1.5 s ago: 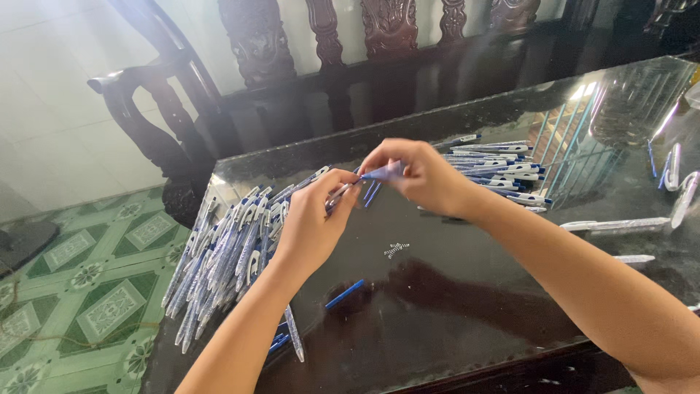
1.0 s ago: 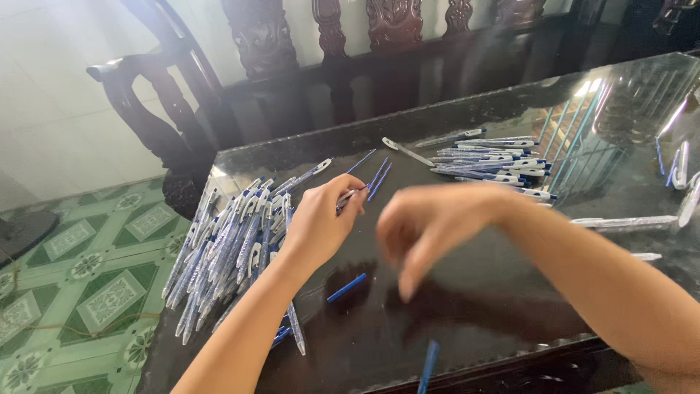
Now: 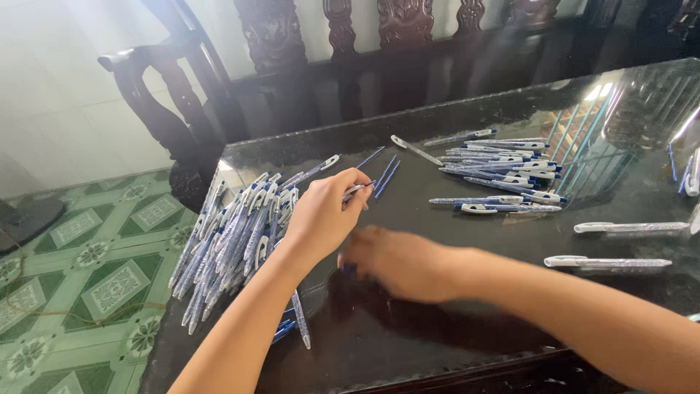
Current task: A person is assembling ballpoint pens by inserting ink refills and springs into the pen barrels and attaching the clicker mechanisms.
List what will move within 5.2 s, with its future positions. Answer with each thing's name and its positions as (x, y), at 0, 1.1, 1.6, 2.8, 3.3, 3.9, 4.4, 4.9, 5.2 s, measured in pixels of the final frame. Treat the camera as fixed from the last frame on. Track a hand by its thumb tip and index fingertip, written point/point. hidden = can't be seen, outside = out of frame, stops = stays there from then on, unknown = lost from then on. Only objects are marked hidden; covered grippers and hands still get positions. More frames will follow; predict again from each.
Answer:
clear pen barrel with white clip: (351, 193) (344, 183) (342, 181) (340, 182) (352, 186) (362, 196) (369, 198) (464, 158) (489, 185)
blue pen clicker: (348, 266) (390, 150) (390, 150) (386, 152) (379, 173) hidden hidden hidden hidden
left hand: (364, 194)/(370, 191) (363, 175)/(369, 169) (360, 172)/(369, 167) (358, 175)/(367, 167) (371, 186)/(362, 152) (374, 206)/(377, 155) (368, 211)/(381, 155) (371, 202)/(359, 150) (369, 208)/(359, 188)
right hand: (372, 269)/(362, 266) (396, 143)/(390, 143) (396, 143)/(387, 142) (397, 145)/(382, 145) (386, 169)/(378, 168) (383, 183)/(393, 203) (376, 177)/(395, 208) (505, 137)/(505, 154) (544, 187)/(547, 176)

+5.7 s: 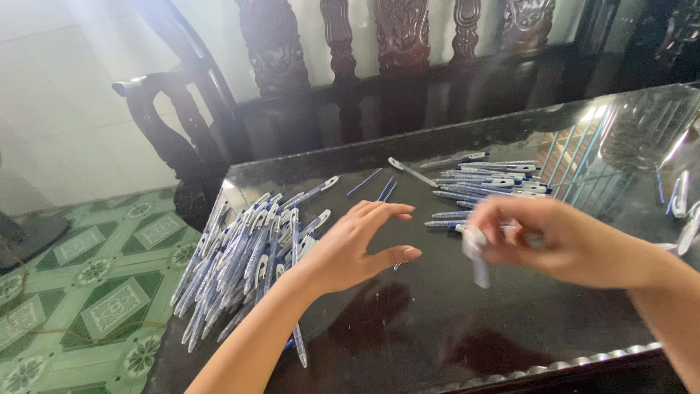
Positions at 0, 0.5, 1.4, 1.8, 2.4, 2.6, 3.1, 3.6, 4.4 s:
clear pen barrel with white clip: (477, 257) (345, 186) (372, 221) (370, 219) (372, 221) (369, 214) (369, 210) (372, 212) (374, 215)
small metal spring: hidden (397, 264) (399, 207) (396, 210) (395, 209) hidden hidden hidden hidden
blue ink refill: (389, 192) (389, 192) (389, 192) (389, 192) (389, 192) (389, 192) hidden hidden (432, 162)
left hand: (413, 256)/(412, 214) (352, 199)/(346, 215) (366, 232)/(372, 238) (364, 229)/(368, 239) (368, 233)/(375, 235) (362, 226)/(366, 238) (364, 224)/(366, 236) (368, 225)/(371, 238) (373, 227)/(384, 226)
right hand: (483, 252)/(484, 256) (405, 273)/(401, 261) (411, 216)/(410, 216) (413, 213)/(408, 211) (405, 213)/(400, 208) (397, 214)/(390, 207) (403, 223)/(378, 226) (394, 222)/(392, 224) (444, 141)/(442, 125)

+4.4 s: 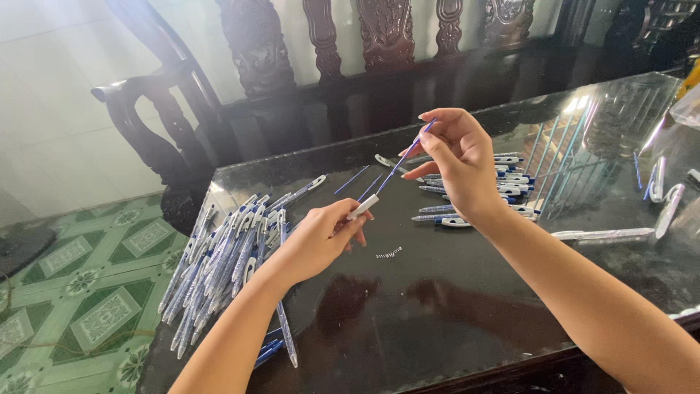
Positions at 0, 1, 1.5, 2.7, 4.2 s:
clear pen barrel with white clip: (358, 211) (333, 205) (298, 191) (310, 198) (344, 216)
blue ink refill: (405, 156) (355, 191) (315, 173) (327, 186) (357, 208)
bunch of blue and white pens: hidden hidden (281, 272) (289, 279) (282, 307)
left hand: (358, 223)/(370, 222) (348, 202)/(356, 201) (314, 182)/(322, 181) (324, 191)/(335, 192) (364, 213)/(378, 209)
right hand: (424, 135)/(421, 120) (374, 190)/(376, 172) (260, 367)/(262, 343) (285, 338)/(287, 333) (404, 192)/(399, 187)

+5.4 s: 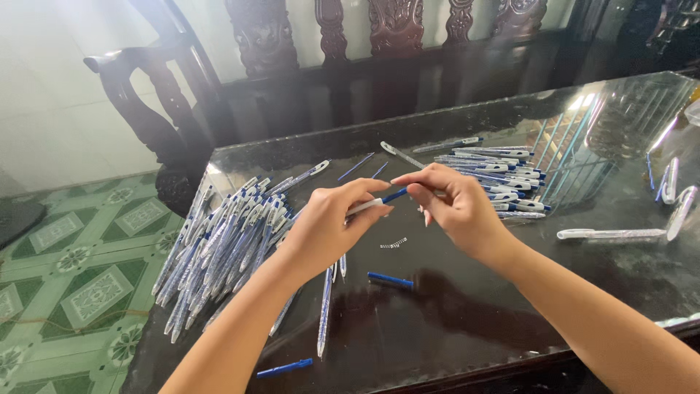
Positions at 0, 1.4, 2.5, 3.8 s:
clear pen barrel with white clip: (361, 208) (383, 222) (377, 223) (395, 202)
left hand: (379, 210)/(389, 188) (397, 233)/(410, 165) (398, 232)/(401, 150) (383, 213)/(391, 201)
right hand: (413, 189)/(399, 182) (404, 203)/(413, 243) (404, 203)/(428, 238) (440, 168)/(448, 215)

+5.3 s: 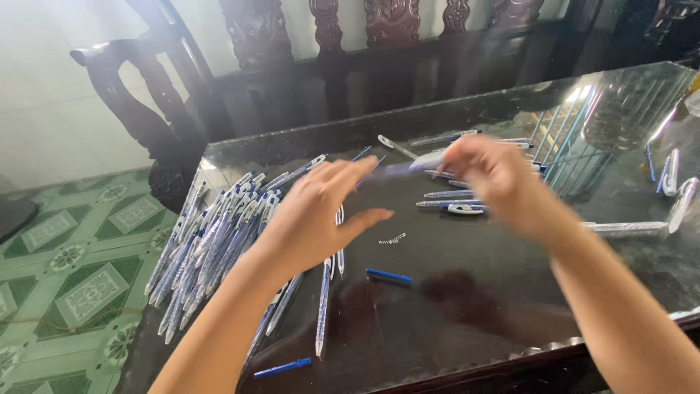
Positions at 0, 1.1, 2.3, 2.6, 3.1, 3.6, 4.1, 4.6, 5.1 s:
clear pen barrel with white clip: (619, 227) (514, 217) (343, 203) (346, 208) (350, 188) (312, 152) (306, 152) (308, 161) (330, 169)
small metal spring: hidden hidden (394, 234) (388, 213) (375, 171) (341, 132) (337, 132) (337, 142) (352, 154)
blue ink refill: (377, 163) (377, 163) (377, 163) (377, 163) (377, 163) (377, 163) (358, 200) (368, 170) (387, 111)
left hand: (380, 214)/(376, 164) (388, 250)/(368, 253) (342, 202)/(345, 220) (347, 208)/(348, 225) (350, 190)/(358, 204) (321, 154)/(337, 164) (314, 156)/(333, 166) (321, 158)/(343, 140) (337, 168)/(352, 152)
right hand: (471, 172)/(437, 166) (528, 229)/(518, 224) (399, 245)/(400, 238) (393, 217)/(388, 212) (379, 172)/(377, 169) (357, 132)/(343, 132) (378, 189)/(370, 195) (371, 142)/(360, 128) (405, 83)/(393, 84)

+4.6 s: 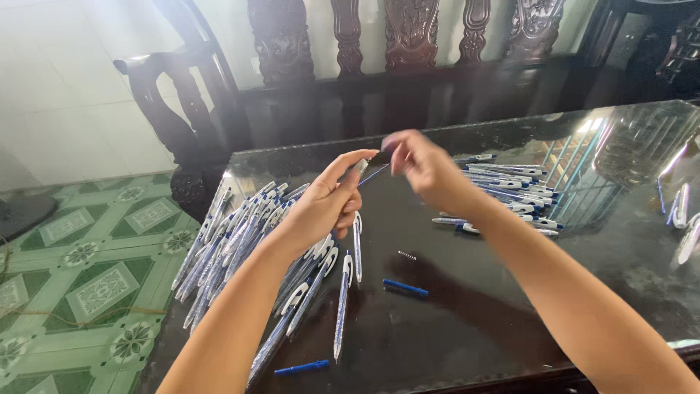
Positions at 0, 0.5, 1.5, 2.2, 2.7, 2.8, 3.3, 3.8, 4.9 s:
blue pen clicker: (301, 368) (301, 368) (301, 368) (361, 233) (389, 170) (392, 168) (378, 190) (378, 189) (382, 170)
clear pen barrel with white clip: (357, 171) (369, 180) (342, 172) (268, 230) (267, 234) (267, 231) (270, 228) (271, 232) (271, 235)
small metal spring: (370, 158) (382, 169) hidden hidden hidden hidden hidden hidden hidden
blue ink refill: (394, 185) (423, 132) hidden hidden hidden hidden hidden hidden hidden
left hand: (355, 171)/(374, 156) (368, 181)/(381, 167) (347, 190)/(347, 198) (343, 230)/(337, 239) (353, 207)/(358, 208) (352, 207)/(355, 206) (349, 227)/(345, 224) (348, 225)/(353, 220) (353, 190)/(356, 190)
right hand: (397, 159)/(387, 146) (435, 109)/(423, 109) (305, 367)/(302, 325) (345, 296)/(325, 297) (384, 171)/(378, 173) (389, 166)/(384, 170) (373, 188)/(368, 195) (375, 187)/(371, 193) (380, 170)/(377, 165)

